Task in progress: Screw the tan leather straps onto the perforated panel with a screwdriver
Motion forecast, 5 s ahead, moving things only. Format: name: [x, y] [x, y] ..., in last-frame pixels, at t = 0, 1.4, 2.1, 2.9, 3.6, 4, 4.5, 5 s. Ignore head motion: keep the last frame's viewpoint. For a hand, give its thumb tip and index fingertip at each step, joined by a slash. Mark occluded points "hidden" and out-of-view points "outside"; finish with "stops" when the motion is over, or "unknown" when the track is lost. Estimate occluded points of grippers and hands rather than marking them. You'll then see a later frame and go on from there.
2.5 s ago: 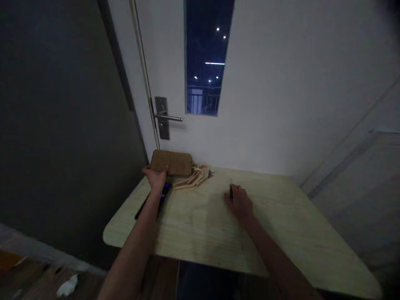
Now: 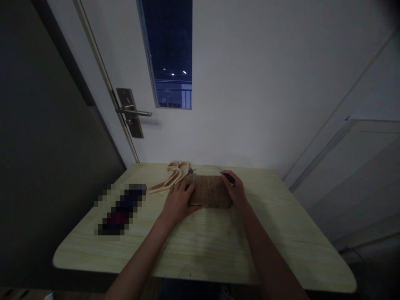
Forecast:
brown perforated panel: [210, 191] [199, 193] stops
curved tan strap: hidden [209, 167] [219, 193] [218, 197] stops
left hand: [199, 208]/[196, 189] [203, 186]/[207, 181] [217, 202]/[221, 198] [207, 194]/[211, 185] [215, 199]/[214, 185] stops
right hand: [224, 177]/[221, 175] [225, 176]/[221, 175] [218, 178]/[218, 176] [215, 180]/[216, 180] [215, 180]/[216, 181] [217, 180]/[217, 181] [217, 181]/[217, 181] [221, 178]/[218, 181]

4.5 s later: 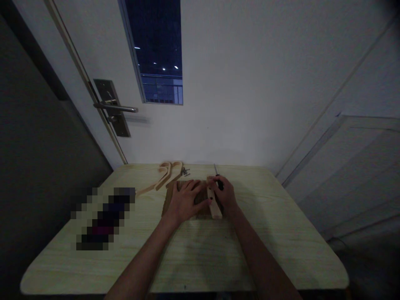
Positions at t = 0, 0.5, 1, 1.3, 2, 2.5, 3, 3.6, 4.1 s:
left hand: [211, 201]/[209, 184] [211, 201]/[209, 184] [211, 201]/[209, 184] [210, 202]/[209, 184] [189, 179]/[191, 177] [187, 173]/[189, 174] [196, 175]/[197, 175] [198, 181]/[199, 182] [202, 181]/[203, 181]
right hand: [211, 181]/[212, 181] [215, 179]/[212, 181] [212, 180]/[211, 180] [213, 179]/[211, 179] [218, 177]/[214, 179] [222, 175]/[218, 177] [216, 180]/[214, 178] stops

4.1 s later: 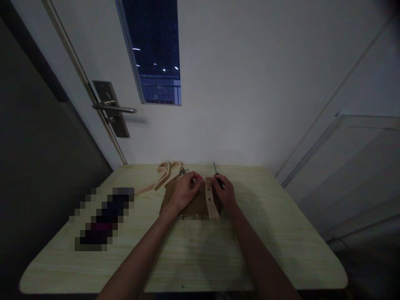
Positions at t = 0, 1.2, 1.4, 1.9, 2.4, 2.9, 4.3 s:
black-handled screwdriver: [217, 176] [226, 178] [231, 171] [220, 175] [219, 175] [218, 173] [214, 171]
small metal screw: [202, 180] [208, 188] [209, 188] [208, 188] [209, 188] [209, 188] hidden
left hand: [201, 181]/[202, 181] [208, 190]/[211, 188] stops
right hand: [214, 179]/[212, 178] [230, 173]/[223, 170] [228, 172]/[229, 168] [220, 176]/[217, 175] [220, 176]/[217, 175] [217, 175]/[214, 171] [215, 174]/[217, 160]

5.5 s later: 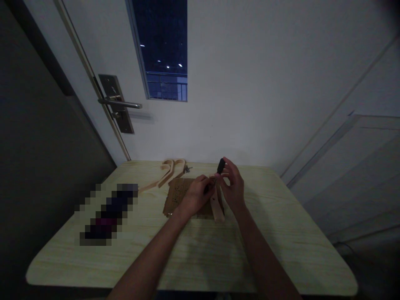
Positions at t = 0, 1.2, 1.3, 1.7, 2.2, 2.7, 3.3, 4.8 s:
left hand: [213, 188]/[215, 188] [215, 200]/[215, 183] [215, 200]/[214, 184] [214, 198]/[216, 182] [213, 198]/[215, 184] stops

